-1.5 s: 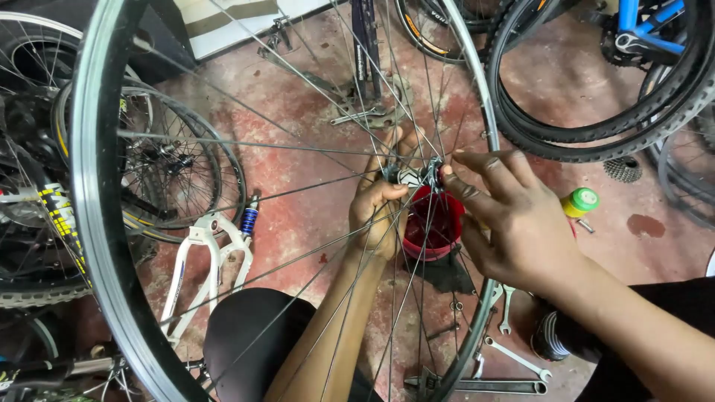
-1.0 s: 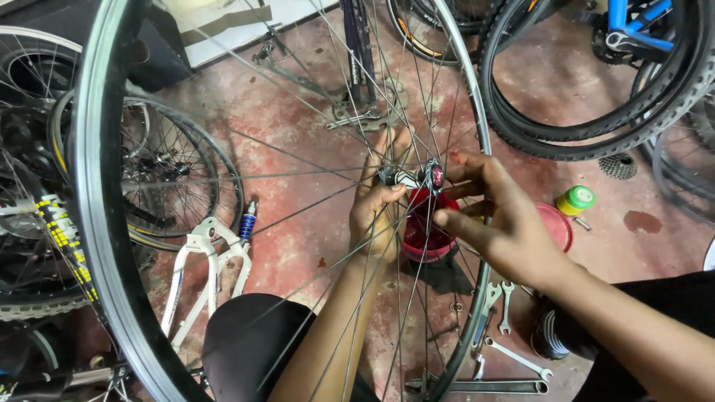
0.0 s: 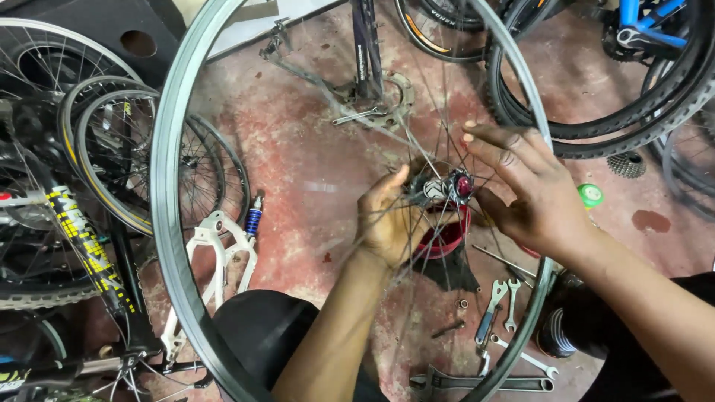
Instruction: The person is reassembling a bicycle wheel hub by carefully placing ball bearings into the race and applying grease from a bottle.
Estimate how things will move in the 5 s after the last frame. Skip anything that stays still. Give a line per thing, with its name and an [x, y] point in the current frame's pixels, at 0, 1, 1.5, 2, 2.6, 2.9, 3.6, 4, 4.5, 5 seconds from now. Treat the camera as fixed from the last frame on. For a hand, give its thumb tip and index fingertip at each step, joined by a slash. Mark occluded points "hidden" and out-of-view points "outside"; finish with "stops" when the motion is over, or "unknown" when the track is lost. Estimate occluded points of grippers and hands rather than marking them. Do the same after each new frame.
silver spoked bicycle wheel without tyre: [439, 188] [419, 169] [418, 169] [420, 172] [418, 173] [413, 180] [405, 179] [377, 166] [403, 185] [427, 186]
left hand: [401, 171]/[431, 159] [388, 171]/[394, 127] [382, 170]/[392, 127] [379, 167]/[395, 131] [386, 165]/[399, 134] [382, 166]/[395, 150] [379, 165]/[386, 147] [352, 154]/[353, 136] [416, 176]/[387, 157] [443, 196]/[422, 169]
right hand: [478, 192]/[465, 140] [474, 221]/[449, 179] [469, 231]/[446, 174] [479, 216]/[456, 191] [458, 205]/[450, 152] [478, 224]/[433, 198] [441, 251]/[431, 152] [468, 235]/[446, 207] [498, 355]/[477, 330] [491, 355]/[486, 333]

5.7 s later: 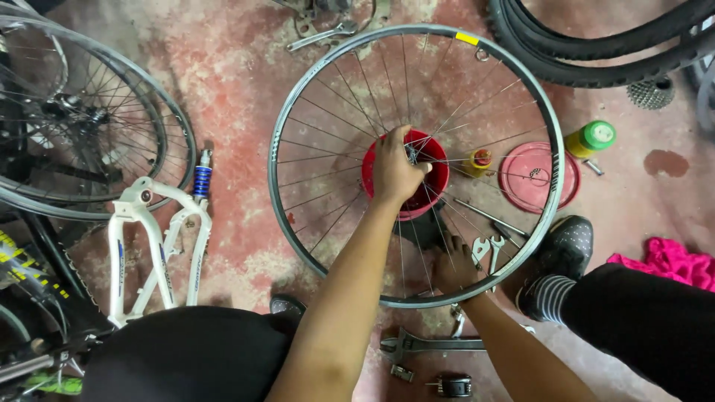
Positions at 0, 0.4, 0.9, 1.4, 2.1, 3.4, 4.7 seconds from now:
silver spoked bicycle wheel without tyre: [411, 154] [400, 160] [391, 160] stops
black rag: [422, 228] [422, 228] [475, 288] [451, 270] [425, 256] [469, 271] hidden
round red plastic lid: [538, 178] [538, 178] [538, 178] [538, 178] [538, 178] [538, 178] [520, 163]
left hand: [431, 170]/[409, 131] [404, 171]/[382, 145] [422, 213]/[417, 210] [432, 223]/[467, 235] [424, 221]/[433, 223] [480, 297]/[472, 286] [502, 263]/[480, 264]
right hand: [434, 263]/[435, 249] [450, 270]/[452, 248] [460, 271]/[469, 264] [445, 247]/[466, 225] [509, 266]/[419, 256] [530, 216]/[515, 229] [532, 195]/[543, 204]

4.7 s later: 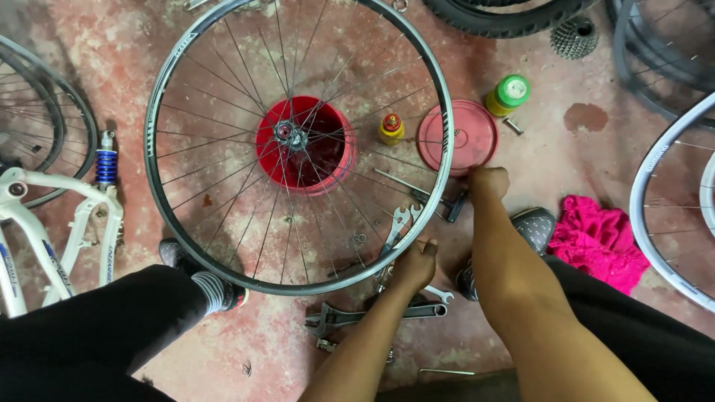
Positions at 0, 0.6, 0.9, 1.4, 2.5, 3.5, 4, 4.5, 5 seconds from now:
round red plastic lid: [457, 137] [461, 149] [468, 151] [497, 159] [341, 291] [323, 314] [312, 338] [368, 255] [366, 264]
bunch of small steel ball bearings: [456, 135] [457, 152] [460, 151] [493, 152] [373, 204] [367, 223] [367, 228] [376, 214] [353, 225]
left hand: [436, 243]/[419, 244] [433, 240]/[414, 239] [439, 244]/[424, 243] [449, 262]/[449, 251] [294, 219]/[306, 198] [290, 235]/[301, 209] [299, 222]/[305, 202] [318, 206]/[324, 190] [318, 208]/[325, 192]
right hand: [470, 170]/[482, 178] [487, 170]/[500, 181] [497, 173]/[515, 179] [527, 180]/[536, 180] [448, 231]/[449, 208] [438, 235]/[445, 214] [365, 278]/[358, 254] [377, 267]/[364, 249] [395, 266]/[369, 245]

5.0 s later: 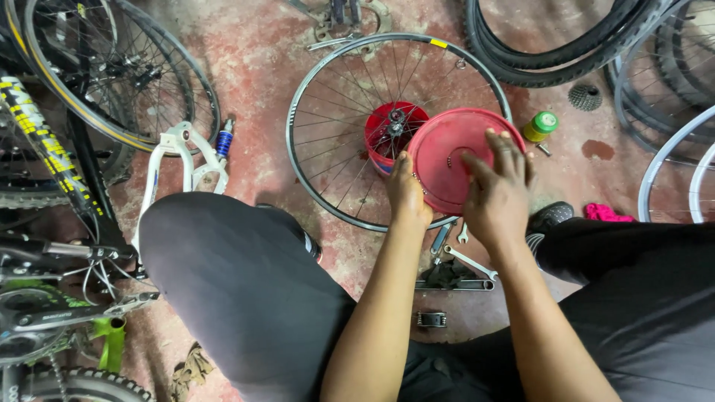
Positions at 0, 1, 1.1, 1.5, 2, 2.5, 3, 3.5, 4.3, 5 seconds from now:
round red plastic lid: [466, 161] [468, 157] [469, 156] [467, 155] [466, 153] [469, 150] [471, 149] [475, 151] [461, 148] [431, 122]
bunch of small steel ball bearings: [420, 183] [420, 180] [420, 181] [418, 180] [418, 179] [419, 178] [421, 180] [425, 180] [415, 178] [393, 167]
left hand: [405, 155]/[406, 150] [404, 155]/[408, 148] [405, 152]/[404, 147] [403, 153]/[405, 149] [399, 149]/[406, 142] [399, 150]/[407, 142] [400, 151]/[408, 144] [406, 150]/[412, 145] [391, 155]/[413, 144] [359, 141]/[379, 133]
right hand: [477, 178]/[459, 161] [467, 188]/[444, 169] [473, 182]/[452, 160] [480, 177]/[460, 157] [469, 187]/[446, 165] [471, 182]/[449, 157] [468, 187]/[448, 165] [475, 178]/[456, 159] [509, 140]/[529, 138] [432, 200]/[451, 235]

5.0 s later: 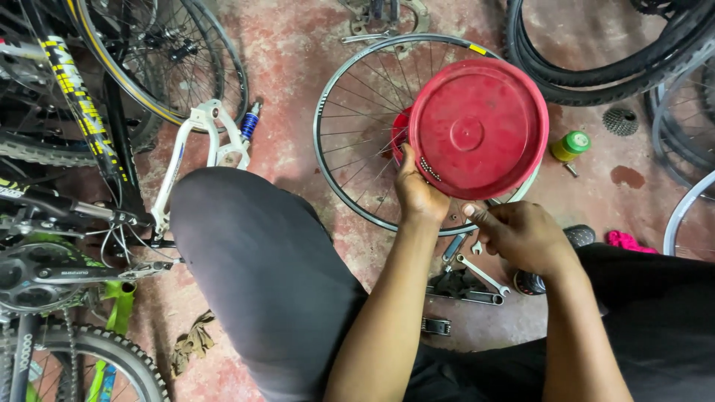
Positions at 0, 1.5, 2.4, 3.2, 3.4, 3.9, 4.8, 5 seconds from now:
round red plastic lid: [477, 130] [444, 153] [593, 215] [553, 197] [563, 197] [550, 193] [557, 192] [557, 192]
bunch of small steel ball bearings: [430, 170] [433, 173] [449, 191] [432, 194] [433, 194] [430, 196] [440, 173] [456, 179]
left hand: [401, 139]/[421, 133] [410, 144]/[436, 126] [436, 161]/[459, 150] [420, 166]/[441, 157] [419, 166]/[444, 157] [419, 168]/[441, 159] [417, 135]/[457, 123] [422, 135]/[466, 124]
right hand: [470, 208]/[484, 246] [474, 202]/[483, 213] [563, 222]/[540, 223] [573, 210]/[573, 217] [583, 208]/[584, 222] [535, 211]/[539, 219] [482, 161]/[460, 163] [480, 156]/[462, 169]

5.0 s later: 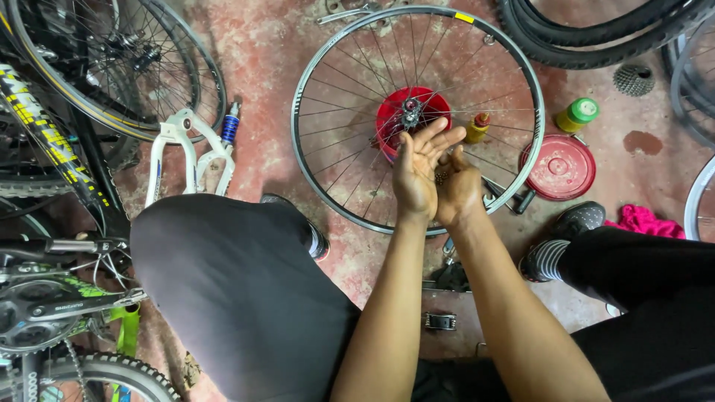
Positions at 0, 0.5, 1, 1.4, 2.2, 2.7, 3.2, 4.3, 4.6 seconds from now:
silver spoked bicycle wheel without tyre: [411, 113] [411, 113] [405, 116] [408, 116] [447, 88] [479, 133] [485, 143] stops
left hand: [398, 134]/[445, 116] [389, 138]/[416, 124] [415, 132]/[404, 137] [411, 132]/[398, 128] [436, 120]/[437, 104] [464, 177]/[467, 154] [469, 184]/[468, 160] [472, 179]/[479, 155] [471, 179]/[479, 156]
right hand: [466, 145]/[447, 162] [440, 176]/[432, 175] [449, 171]/[435, 164] [449, 167]/[437, 162] [530, 122]/[522, 110] [527, 155]/[506, 169] [513, 158]/[495, 179] [509, 153]/[492, 177] [502, 162]/[494, 182]

